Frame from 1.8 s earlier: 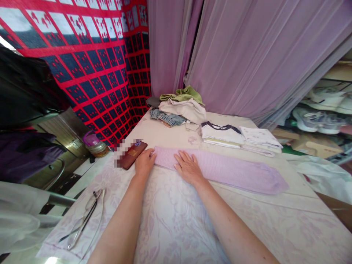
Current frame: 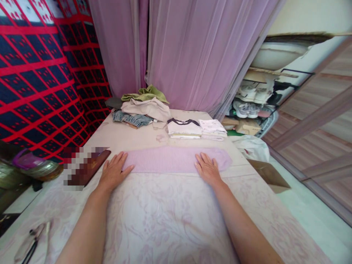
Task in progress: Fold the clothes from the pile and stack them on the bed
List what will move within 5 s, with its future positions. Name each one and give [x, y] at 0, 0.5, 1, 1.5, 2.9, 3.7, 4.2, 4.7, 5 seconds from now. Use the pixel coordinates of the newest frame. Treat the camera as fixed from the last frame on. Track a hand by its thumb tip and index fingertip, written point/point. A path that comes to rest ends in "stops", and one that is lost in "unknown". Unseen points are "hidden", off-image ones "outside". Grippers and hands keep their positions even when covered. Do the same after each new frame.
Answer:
lilac ribbed pants: [175, 159] [175, 160] [177, 158] [177, 159] [172, 157] [171, 158] [162, 159] [159, 158] [157, 160]
left hand: [130, 166]/[126, 155] [156, 167]/[157, 164] [192, 171]/[190, 170] [192, 172]/[190, 172] [201, 181]/[200, 167] [205, 166]/[200, 154] [181, 141]/[185, 148] [180, 153]/[177, 145] [177, 154]/[175, 146]
right hand: [196, 163]/[196, 156] [212, 170]/[208, 169] [215, 169]/[210, 170] [216, 172]/[212, 173] [224, 163]/[227, 165] [221, 154]/[224, 150] [196, 162]/[192, 154] [195, 160]/[190, 155] [187, 156]/[185, 148]

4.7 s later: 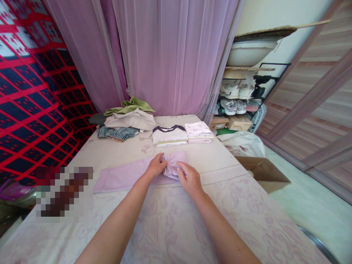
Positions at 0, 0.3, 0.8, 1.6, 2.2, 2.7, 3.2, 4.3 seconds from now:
left hand: [166, 163]/[164, 154] [164, 163]/[162, 156] [164, 164]/[165, 157] [163, 167]/[165, 160] [171, 176]/[166, 160] [174, 172]/[175, 171] [173, 176]/[176, 171] [172, 181]/[176, 179]
right hand: [179, 169]/[174, 164] [172, 165]/[170, 156] [167, 168]/[167, 160] [172, 162]/[173, 154] [190, 171]/[190, 165] [186, 180]/[187, 169] [196, 178]/[192, 175] [197, 180]/[189, 177]

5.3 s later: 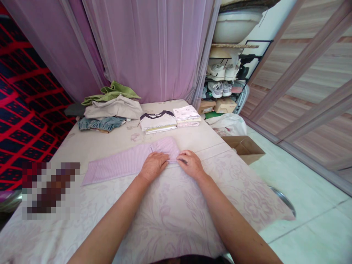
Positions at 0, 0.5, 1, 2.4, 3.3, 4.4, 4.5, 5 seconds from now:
left hand: [167, 163]/[170, 160] [158, 143]/[155, 142] [157, 142]/[155, 141] [166, 165]/[170, 163] [166, 166]/[168, 163] [163, 164]/[167, 162] [163, 165]/[168, 162] [161, 167]/[167, 163]

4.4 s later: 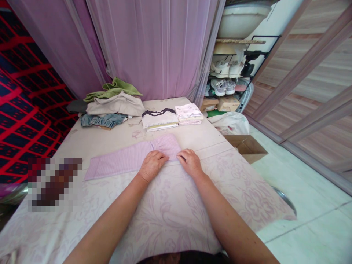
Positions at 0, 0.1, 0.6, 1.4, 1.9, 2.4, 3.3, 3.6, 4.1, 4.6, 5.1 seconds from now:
lilac ribbed pants: [135, 157] [135, 158] [135, 158] [137, 157] [139, 158] [139, 158] [151, 153] stops
left hand: [165, 162]/[168, 160] [164, 163]/[169, 160] [162, 165]/[168, 161] [119, 160]/[121, 155] [97, 167]/[92, 171] [97, 166]/[93, 170] [135, 155]/[134, 153] [142, 155]/[141, 152] [149, 155]/[146, 152] [134, 158]/[130, 150] [120, 153]/[122, 150]
right hand: [178, 156]/[177, 158] [179, 156]/[176, 158] [179, 164]/[174, 164] [175, 164]/[169, 163] stops

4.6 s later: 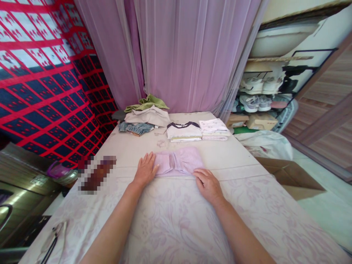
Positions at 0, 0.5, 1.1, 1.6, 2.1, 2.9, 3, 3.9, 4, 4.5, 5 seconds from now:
left hand: [157, 164]/[155, 155] [146, 156]/[148, 154] [148, 176]/[148, 170] [149, 176]/[147, 173] [145, 175]/[146, 173] [141, 175]/[143, 177] [142, 176]/[143, 177] [150, 180]/[153, 167] [150, 180]/[153, 167] [144, 172]/[144, 172] [146, 173]/[144, 173]
right hand: [199, 177]/[190, 174] [198, 178]/[190, 174] [160, 155]/[155, 153] [149, 157]/[147, 153] [148, 155]/[145, 151] [156, 158]/[157, 155] [155, 158]/[156, 153] [155, 164]/[155, 156] unknown

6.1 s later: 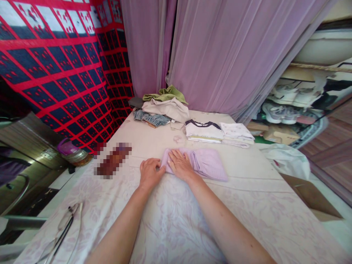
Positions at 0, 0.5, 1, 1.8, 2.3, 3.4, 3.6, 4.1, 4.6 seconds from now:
lilac ribbed pants: [195, 163] [202, 160] [210, 159] [194, 163] [194, 162] [194, 161] [196, 161] [196, 162] [181, 160]
left hand: [163, 166]/[162, 168] [184, 162]/[181, 162] [197, 164]/[199, 156] [164, 157]/[158, 147] [174, 173]/[176, 163] [171, 171]/[172, 160] [170, 171]/[170, 157] [167, 165]/[168, 154] [148, 154]/[151, 152]
right hand: [169, 161]/[168, 153] [176, 149]/[178, 159] [214, 156]/[214, 158] [196, 154]/[194, 159] [194, 162]/[190, 161] [180, 163]/[183, 152] [184, 160]/[184, 149] [177, 159]/[177, 148] [199, 168]/[200, 159]

